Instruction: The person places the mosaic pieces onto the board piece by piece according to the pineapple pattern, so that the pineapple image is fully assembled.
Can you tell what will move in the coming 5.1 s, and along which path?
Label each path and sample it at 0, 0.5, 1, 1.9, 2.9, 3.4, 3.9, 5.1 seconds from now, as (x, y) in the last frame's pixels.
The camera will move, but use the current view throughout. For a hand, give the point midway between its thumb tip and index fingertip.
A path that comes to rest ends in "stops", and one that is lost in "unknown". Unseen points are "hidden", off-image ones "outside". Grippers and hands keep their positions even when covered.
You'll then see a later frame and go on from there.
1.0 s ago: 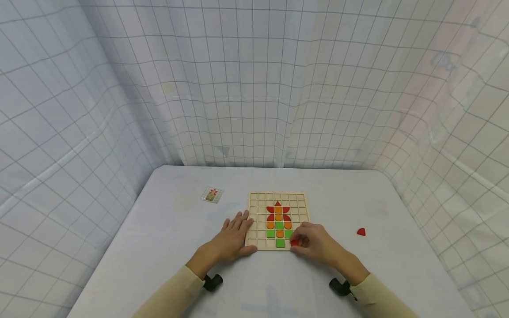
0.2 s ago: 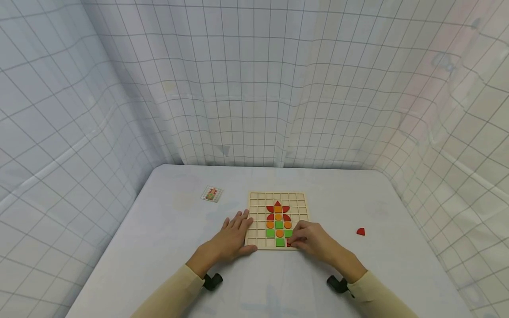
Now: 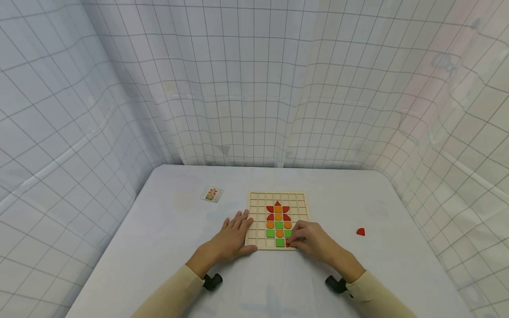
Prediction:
red quarter-circle mosaic piece: (361, 231) (361, 231) (361, 231) (361, 231) (357, 230) (345, 231) (344, 230) (315, 228)
right hand: (280, 244) (279, 245) (295, 239) (342, 231) (344, 233) (333, 235) (332, 233) (305, 230)

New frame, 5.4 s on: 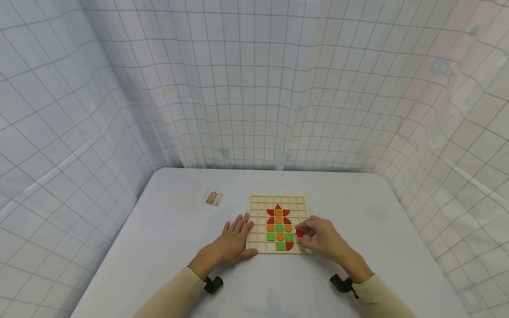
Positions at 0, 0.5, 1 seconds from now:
red quarter-circle mosaic piece: (300, 233) (279, 244) hidden
right hand: (290, 236) (269, 246) unknown

